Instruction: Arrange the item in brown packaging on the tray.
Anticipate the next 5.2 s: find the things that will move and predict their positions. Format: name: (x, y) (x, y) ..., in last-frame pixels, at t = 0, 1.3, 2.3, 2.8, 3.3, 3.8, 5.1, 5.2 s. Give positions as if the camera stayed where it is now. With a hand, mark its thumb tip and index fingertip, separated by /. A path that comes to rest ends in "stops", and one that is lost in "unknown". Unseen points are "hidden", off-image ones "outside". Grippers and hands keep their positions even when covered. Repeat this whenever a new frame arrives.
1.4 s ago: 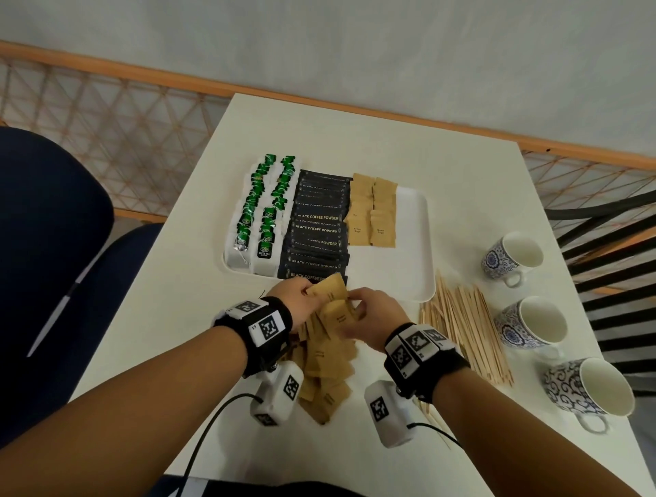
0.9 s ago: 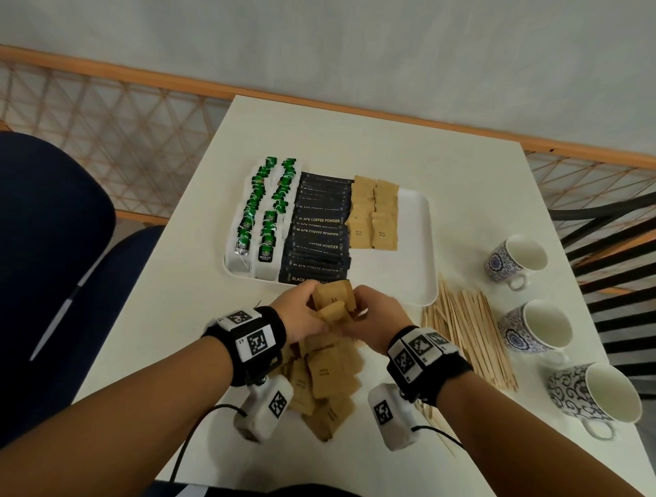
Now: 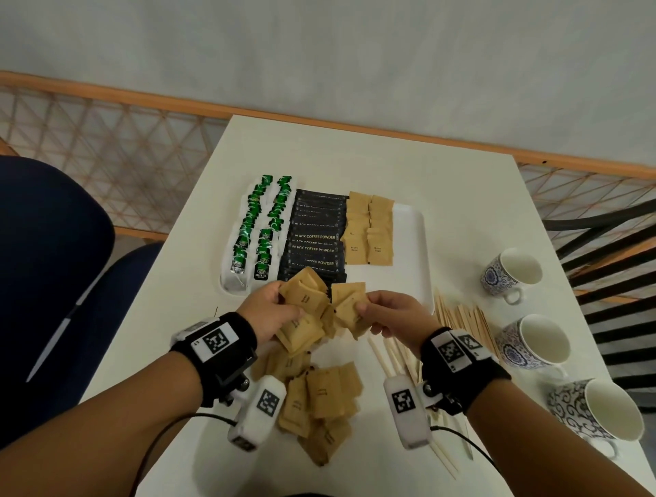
handful of brown sugar packets: (303, 309) (304, 266) (300, 258) (303, 260) (313, 261) (313, 260) (318, 271) (319, 271)
brown sugar packet: (350, 306) (358, 254) (359, 241) (354, 240) (356, 230) stops
brown sugar packet: hidden hidden hidden hidden hidden (357, 246) (386, 254) (383, 254)
left hand: (304, 313)/(304, 297) (307, 255)/(304, 246) (301, 245)/(300, 237) (305, 248)/(302, 240) (315, 249)/(312, 241) (315, 247)/(313, 240) (320, 258)/(317, 251) (321, 258)/(318, 251)
right hand: (356, 305)/(355, 310) (365, 266)/(365, 260) (362, 254)/(366, 258) (358, 252)/(373, 244) (356, 239)/(361, 240) (358, 250)/(356, 251) (390, 257)/(394, 245) (385, 257)/(390, 245)

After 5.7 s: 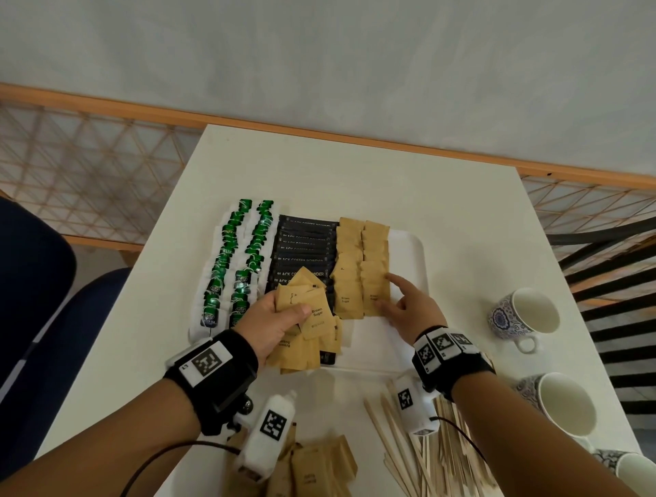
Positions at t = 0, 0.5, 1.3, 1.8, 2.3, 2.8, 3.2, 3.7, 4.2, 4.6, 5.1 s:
handful of brown sugar packets: (305, 322) (306, 325) (297, 328) (286, 306) (286, 307) (296, 301) (300, 305) (299, 306) (300, 314) stops
brown sugar packet: hidden (330, 316) (327, 307) (347, 304) (346, 308) (349, 309) (349, 309) (349, 309) (349, 309) hidden hidden
brown sugar packet: hidden hidden (328, 342) (313, 331) (313, 331) (330, 319) (367, 292) (380, 314) (377, 312) (374, 323) hidden
brown sugar packet: hidden hidden hidden hidden hidden hidden hidden (299, 307) (310, 303) (333, 311) (339, 315)
left hand: (309, 308)/(306, 296) (320, 295)/(317, 295) (312, 300)/(311, 299) (298, 295)/(299, 295) (297, 294)/(297, 297) (307, 290)/(308, 292) (310, 297)/(313, 297) (303, 297)/(308, 302) (304, 301)/(315, 302) (325, 312)/(317, 311) (319, 311)/(313, 312)
right hand: (379, 300)/(386, 272) (323, 318)/(332, 317) (323, 314)/(331, 292) (354, 299)/(360, 301) (353, 302)/(364, 305) (324, 322)/(337, 323) (368, 292)/(373, 292) (383, 331)/(383, 327) (381, 317)/(379, 312) (350, 299)/(349, 289) (341, 314)/(344, 310)

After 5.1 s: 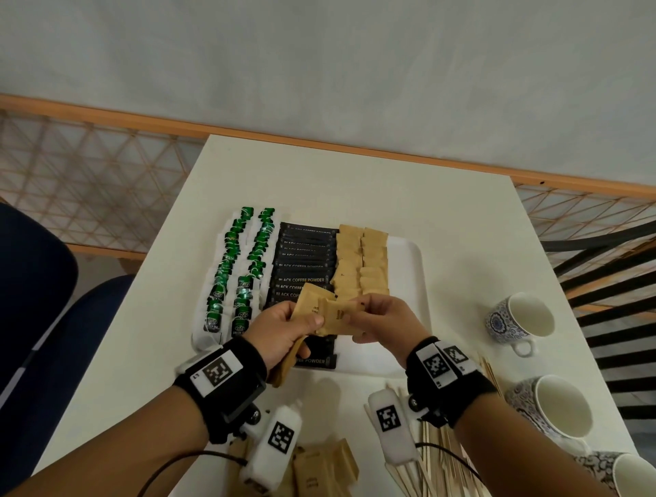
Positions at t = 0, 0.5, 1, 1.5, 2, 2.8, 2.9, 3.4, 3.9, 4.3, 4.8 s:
handful of brown sugar packets: (301, 323) (303, 326) (294, 336) (273, 350) (281, 354) (309, 357) (313, 356) (342, 346) (341, 352) (324, 346) hidden
brown sugar packet: (341, 317) (326, 312) (353, 320) (350, 320) (354, 318) (354, 318) (354, 318) (354, 318) hidden hidden hidden
brown sugar packet: (311, 301) (312, 296) (315, 301) (314, 293) (327, 303) (382, 327) (379, 327) (377, 325) hidden hidden hidden
left hand: (320, 316)/(315, 316) (310, 298)/(315, 317) (312, 303)/(313, 312) (300, 304)/(305, 300) (308, 307)/(314, 311) (320, 320)/(337, 333) (317, 329)/(335, 332) (340, 335)/(339, 309) (335, 335)/(341, 311) (338, 323)/(344, 323) (315, 340)/(325, 314)
right hand: (342, 319)/(344, 314) (331, 327)/(324, 322) (353, 321)/(355, 314) (354, 313)/(362, 315) (354, 293)/(358, 299) (389, 331)/(395, 321) (385, 327)/(397, 313) (374, 308)/(376, 308) (355, 333)/(354, 316) (349, 338)/(352, 326) (364, 326)/(360, 317)

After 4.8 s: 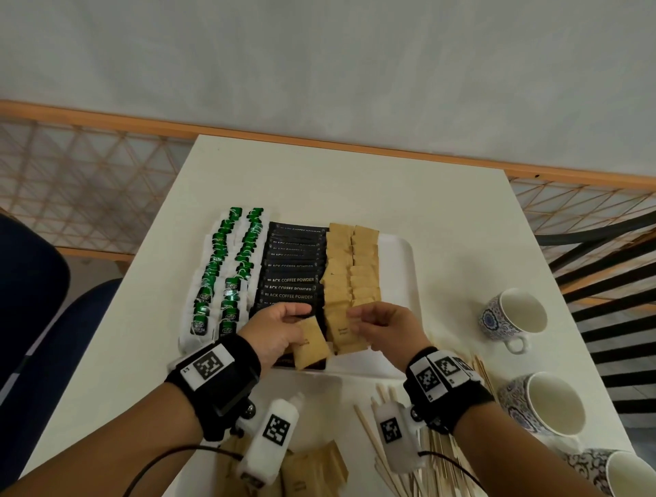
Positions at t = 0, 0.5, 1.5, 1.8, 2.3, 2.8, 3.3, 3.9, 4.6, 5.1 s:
brown sugar packet: (346, 332) (342, 335) (342, 339) (349, 338) (348, 336) (350, 335) (349, 335) (346, 329) (340, 315) (336, 315)
brown sugar packet: (310, 343) (316, 328) (379, 340) (374, 335) (379, 325) (378, 329) (375, 322) (371, 326) stops
left hand: (303, 341)/(313, 314) (306, 315)/(308, 302) (342, 320)/(341, 311) (356, 340)/(346, 329) (342, 333)/(346, 326) (342, 330)/(349, 325) (346, 329)/(351, 322) (336, 320)/(344, 301) (345, 319)/(328, 251) (332, 315)/(329, 272)
right hand: (353, 325)/(349, 316) (346, 320)/(343, 318) (385, 328)/(375, 303) (373, 322)/(369, 294) (380, 329)/(392, 321) (374, 320)/(399, 340) (364, 336)/(392, 326) (361, 328)/(384, 299) (357, 325)/(377, 294) (363, 331)/(378, 294)

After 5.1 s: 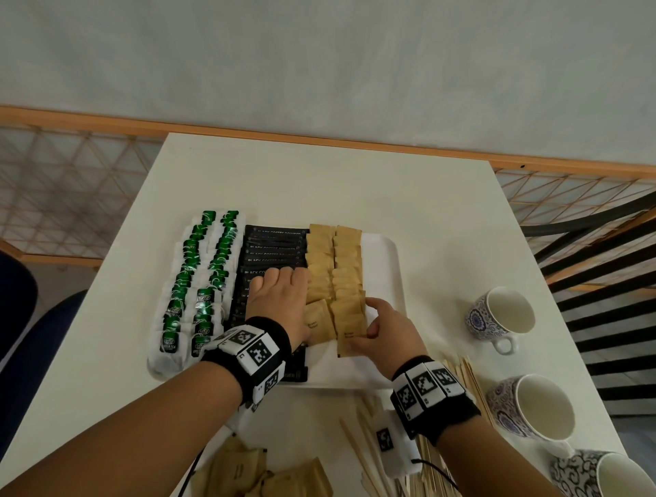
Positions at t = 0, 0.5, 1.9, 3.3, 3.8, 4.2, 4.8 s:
pile of brown sugar packets: (262, 473) (262, 473) (262, 473) (273, 439) (269, 437) (291, 413) (287, 404)
brown sugar packet: (352, 334) (347, 329) (348, 342) (348, 357) stops
left hand: (314, 323)/(309, 277) (313, 321)/(307, 284) (297, 332)/(298, 322) (269, 457)/(265, 409) outside/(244, 413) (261, 458)/(256, 403) (260, 450)/(269, 410)
right hand: (347, 337)/(362, 298) (341, 332)/(363, 295) (347, 341)/(369, 300) (281, 440)/(299, 428) (282, 453)/(286, 423) (288, 444)/(299, 417) (287, 433)/(291, 422)

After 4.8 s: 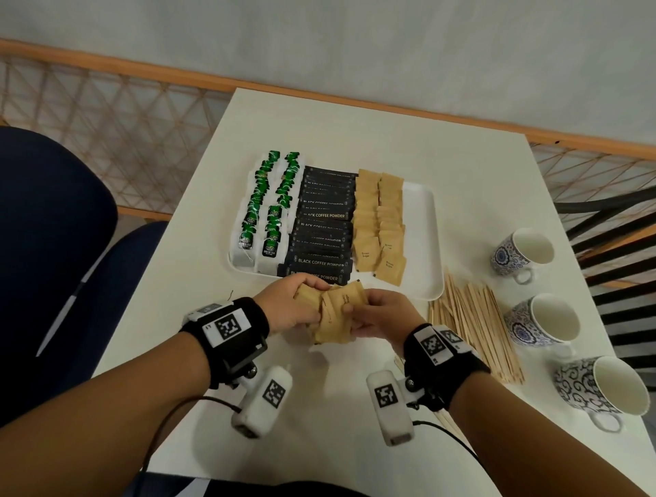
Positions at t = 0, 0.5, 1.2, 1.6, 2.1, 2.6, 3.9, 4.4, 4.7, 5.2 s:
pile of brown sugar packets: (331, 312) (324, 301) (347, 284) (324, 279) (325, 272) (346, 265) (356, 264) (362, 271) (380, 291) (387, 285)
brown sugar packet: hidden (342, 273) (369, 255) (373, 243) (366, 249) hidden hidden (375, 226) stops
brown sugar packet: hidden hidden hidden hidden hidden hidden (392, 235) (404, 269) (400, 268) (393, 261)
left hand: (319, 319)/(328, 291) (327, 302)/(322, 279) (361, 289)/(370, 269) (324, 282)/(328, 262) (323, 269)/(323, 250) (349, 263)/(347, 244) (358, 256)/(356, 249) (369, 263)/(363, 257) (382, 295)/(380, 287) (390, 288)/(392, 276)
right hand: (342, 309)/(344, 304) (350, 276)/(346, 280) (357, 268)/(362, 243) (373, 244)/(371, 239) (365, 251)/(367, 244) (358, 248)/(358, 244) (393, 237)/(382, 249) (405, 268)/(409, 249) (412, 273)/(415, 272) (392, 258)/(402, 249)

